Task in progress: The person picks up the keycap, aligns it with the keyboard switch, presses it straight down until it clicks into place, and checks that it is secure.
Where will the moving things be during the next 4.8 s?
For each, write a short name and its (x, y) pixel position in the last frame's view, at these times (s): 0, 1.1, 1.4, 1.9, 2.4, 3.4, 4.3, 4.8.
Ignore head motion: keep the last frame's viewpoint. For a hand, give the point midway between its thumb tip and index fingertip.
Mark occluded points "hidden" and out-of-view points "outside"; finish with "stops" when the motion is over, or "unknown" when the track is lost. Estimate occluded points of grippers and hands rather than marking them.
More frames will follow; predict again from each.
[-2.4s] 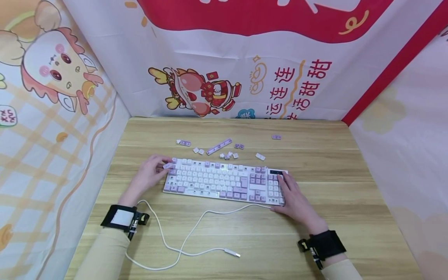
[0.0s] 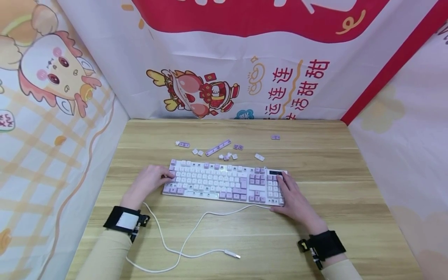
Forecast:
left hand: (171, 179) (169, 180) (168, 181) (168, 181) (171, 175) (208, 159) (221, 157) (221, 157)

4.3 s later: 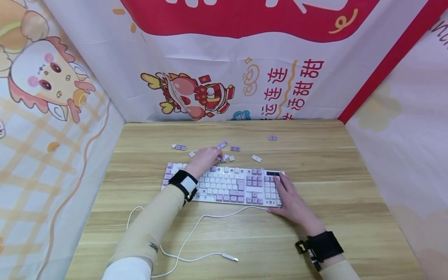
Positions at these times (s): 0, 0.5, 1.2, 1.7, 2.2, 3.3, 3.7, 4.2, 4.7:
small white keycap: (218, 159) (217, 159) (215, 161) (212, 160) (209, 159) (189, 159) (195, 164) stops
left hand: (218, 159) (217, 158) (214, 161) (213, 162) (208, 161) (188, 160) (193, 164) (194, 165) (195, 168)

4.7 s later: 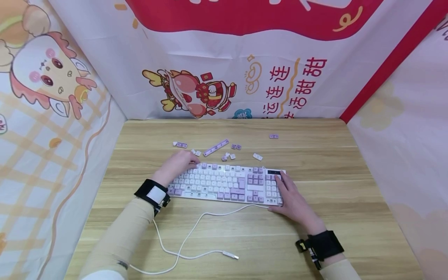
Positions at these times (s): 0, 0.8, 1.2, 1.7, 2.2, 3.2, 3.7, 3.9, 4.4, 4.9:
left hand: (196, 166) (196, 166) (195, 167) (196, 168) (197, 168) (188, 158) (172, 146) (172, 145) (172, 145) (178, 144)

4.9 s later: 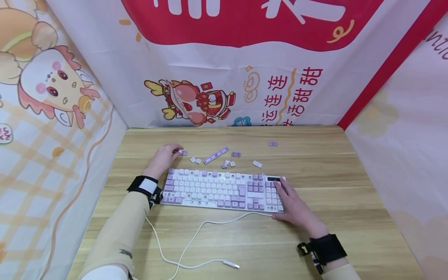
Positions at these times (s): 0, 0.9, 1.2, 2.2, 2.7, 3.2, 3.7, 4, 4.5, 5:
small white keycap: (180, 151) (185, 153) (188, 156) (203, 191) (205, 195) stops
left hand: (179, 151) (184, 153) (186, 156) (202, 191) (203, 197) stops

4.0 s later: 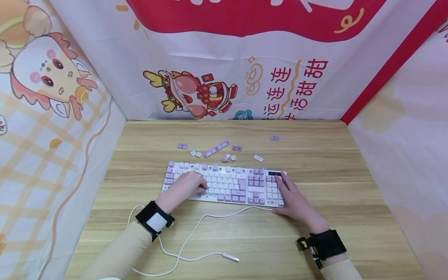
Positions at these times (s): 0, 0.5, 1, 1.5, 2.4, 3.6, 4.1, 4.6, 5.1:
left hand: (204, 191) (204, 192) (204, 192) (204, 192) (203, 183) (190, 151) (192, 153) stops

